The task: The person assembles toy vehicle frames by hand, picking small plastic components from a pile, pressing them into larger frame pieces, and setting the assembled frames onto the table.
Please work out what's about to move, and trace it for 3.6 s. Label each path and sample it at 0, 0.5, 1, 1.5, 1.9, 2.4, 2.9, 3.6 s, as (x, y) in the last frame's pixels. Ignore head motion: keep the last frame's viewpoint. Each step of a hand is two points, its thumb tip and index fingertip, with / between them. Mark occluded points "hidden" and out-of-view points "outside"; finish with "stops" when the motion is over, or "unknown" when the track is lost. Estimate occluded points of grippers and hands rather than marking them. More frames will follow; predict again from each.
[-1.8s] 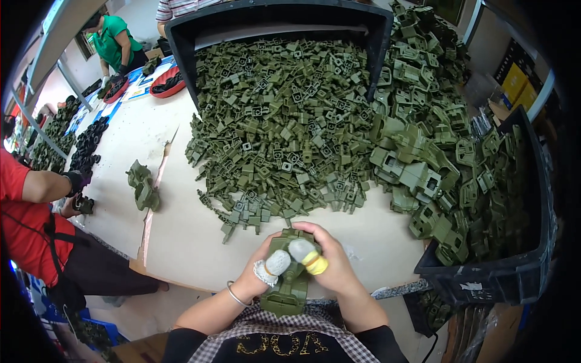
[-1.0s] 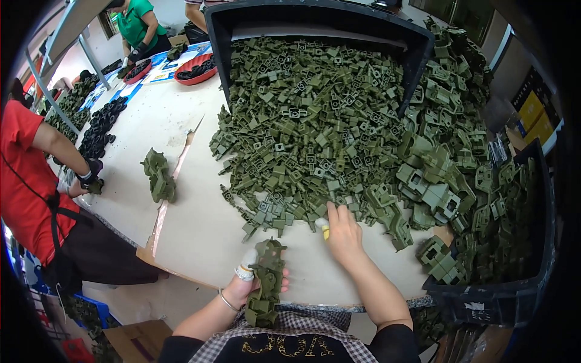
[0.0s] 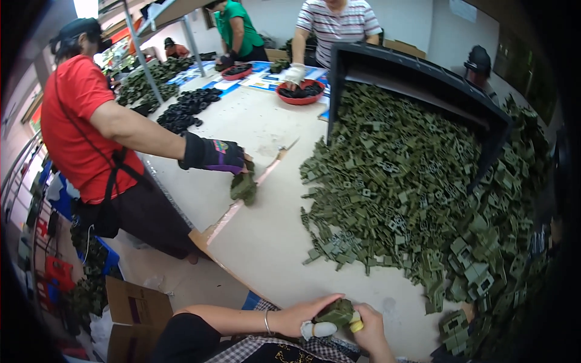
green toy vehicle frame half: (334, 316) (339, 333) (331, 338) (335, 313) (307, 263) (319, 258) (373, 311) (375, 296)
small green plastic axle piece: hidden hidden hidden hidden (379, 264) (333, 299) hidden hidden
left hand: (327, 330)/(341, 292) (330, 330)/(344, 323) (323, 345)/(325, 334) (335, 311)/(342, 295) (294, 279)/(307, 276) (287, 268)/(312, 272) (335, 325)/(348, 288) (342, 316)/(349, 283)
right hand: (349, 319)/(351, 310) (353, 332)/(350, 317) (345, 336)/(349, 327) (356, 314)/(358, 307) (366, 278)/(376, 270) (347, 312)/(348, 303) (333, 320)/(337, 304) (333, 306)/(339, 292)

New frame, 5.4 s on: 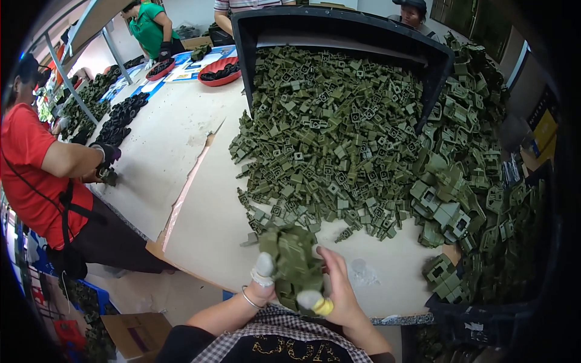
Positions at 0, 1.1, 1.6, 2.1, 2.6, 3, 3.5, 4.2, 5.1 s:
green toy vehicle frame half: (283, 265) (297, 275) (272, 252) (292, 273) (290, 274) (308, 264) (318, 267) (305, 266) (140, 155)
green toy vehicle frame half: (301, 268) (308, 274) (283, 252) (298, 268) (298, 266) (309, 256) (317, 261) (313, 261) (143, 155)
left hand: (264, 255)/(296, 240) (304, 267)/(302, 247) (240, 235)/(277, 224) (300, 272)/(303, 252) (301, 274)/(303, 260) (268, 262)/(281, 237) (279, 274)/(283, 250) (276, 278)/(279, 252) (265, 250)/(278, 224)
right hand: (301, 296)/(319, 252) (301, 269)/(326, 234) (303, 292)/(306, 255) (322, 282)/(317, 252) (318, 279)/(314, 252) (338, 273)/(335, 246) (292, 278)/(292, 251) (297, 282)/(301, 239) (373, 253)/(408, 228)

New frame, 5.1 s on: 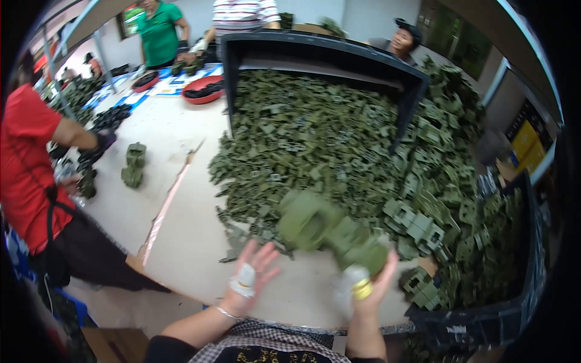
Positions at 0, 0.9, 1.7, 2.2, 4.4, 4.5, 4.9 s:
green toy vehicle frame half: (327, 238) (220, 278) (249, 247) (253, 288) (251, 268) (244, 264) (227, 256)
green toy vehicle frame half: (336, 229) (363, 270) (353, 260) stops
small green plastic axle piece: hidden hidden (318, 238) (282, 272) hidden hidden hidden
left hand: (246, 265)/(258, 241) (208, 256)/(215, 251) (238, 212)/(235, 199) (249, 252)/(275, 253) (241, 303)/(248, 284) (230, 290)/(246, 281) (209, 272)/(231, 267)
right hand: (351, 267)/(384, 243) (370, 259)/(385, 228) (315, 254)/(320, 240) (295, 288)/(294, 270) (302, 291)/(301, 274) (303, 284)/(303, 268) (318, 275)/(319, 264)

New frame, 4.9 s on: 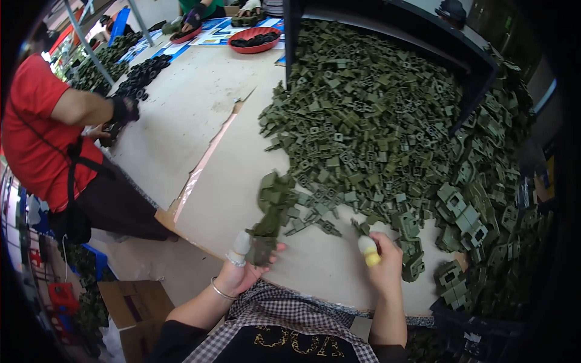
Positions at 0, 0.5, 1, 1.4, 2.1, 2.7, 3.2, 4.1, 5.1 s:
green toy vehicle frame half: (271, 218) (359, 270) (363, 280) (368, 272) (322, 247) (304, 241) (305, 243) (303, 238) (303, 232)
green toy vehicle frame half: (409, 247) (409, 247) (409, 247) (409, 247) (409, 247) (369, 249) (331, 249) (325, 238) (320, 234)
small green plastic axle piece: (361, 228) (355, 253) (347, 279) (339, 301) hidden hidden hidden hidden hidden
left hand: (249, 235)/(272, 231) (322, 295)/(324, 254) (337, 302)/(337, 260) (336, 291)/(331, 251) (306, 264)/(318, 228) (282, 233)/(319, 228) (285, 246)/(315, 224) (294, 227)/(311, 220) (305, 237)/(306, 221)
right hand: (362, 251)/(365, 239) (309, 284)/(306, 267) (312, 280)/(310, 259) (308, 283)/(314, 258) (333, 296)/(338, 277) (350, 285)/(383, 258) (310, 289)/(346, 258) (311, 277)/(340, 242) (310, 272)/(340, 240)

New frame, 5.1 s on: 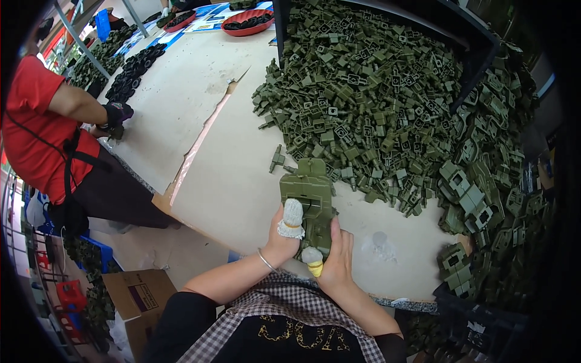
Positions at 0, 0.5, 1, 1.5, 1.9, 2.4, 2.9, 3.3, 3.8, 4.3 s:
green toy vehicle frame half: (300, 211) (299, 206) (291, 211) (297, 224) (313, 231) (313, 230) (321, 223) stops
green toy vehicle frame half: (316, 211) (315, 206) (303, 208) (302, 213) (320, 223) (321, 224) (323, 212) stops
left hand: (303, 216)/(303, 199) (303, 213)/(303, 196) (301, 218)/(304, 194) (274, 261)/(287, 250) (321, 234)/(328, 213) (323, 230)/(328, 216) (279, 219)/(287, 198) (287, 224)/(293, 203) (292, 227)/(294, 204) (295, 227)/(296, 203)
right hand: (307, 252)/(338, 218) (307, 250)/(336, 214) (303, 256)/(339, 213) (332, 248)/(338, 212) (334, 249)/(339, 209) (335, 246)/(336, 210) (340, 239)/(359, 195) (312, 228)/(313, 195) (312, 225)/(312, 198) (318, 229)/(315, 200)

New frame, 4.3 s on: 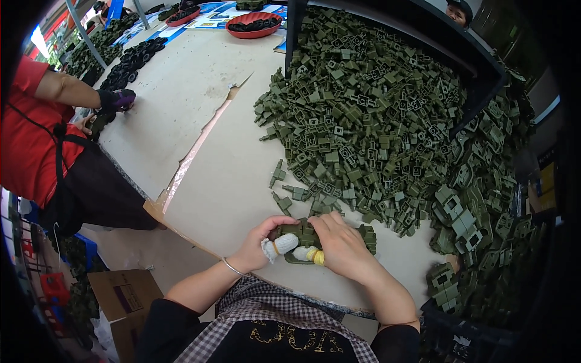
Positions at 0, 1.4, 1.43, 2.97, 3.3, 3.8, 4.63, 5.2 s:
green toy vehicle frame half: (321, 245) (230, 114) (228, 110) (186, 107) stops
green toy vehicle frame half: (325, 237) (238, 115) (235, 111) (189, 107) stops
green toy vehicle frame half: (458, 219) (460, 224) (460, 223) (355, 263) (265, 239) (303, 228) (271, 266) (285, 275)
green toy vehicle frame half: hidden hidden hidden (385, 252) hidden hidden hidden (418, 248)
small green plastic axle piece: hidden hidden hidden hidden hidden hidden (340, 250) (314, 263)
left hand: (292, 244)/(295, 221) (197, 135)/(213, 130) (196, 129)/(212, 125) (351, 268)/(349, 229) (267, 204)/(267, 191) (307, 190)/(308, 184) (274, 242)/(300, 247) (300, 281)/(308, 235)
right hand: (315, 248)/(314, 219) (442, 218)/(460, 197) (445, 217)/(460, 196) (367, 259)/(379, 232) (418, 223)/(440, 213) (321, 225)/(338, 198) (346, 267)/(347, 251) (321, 273)/(317, 265)

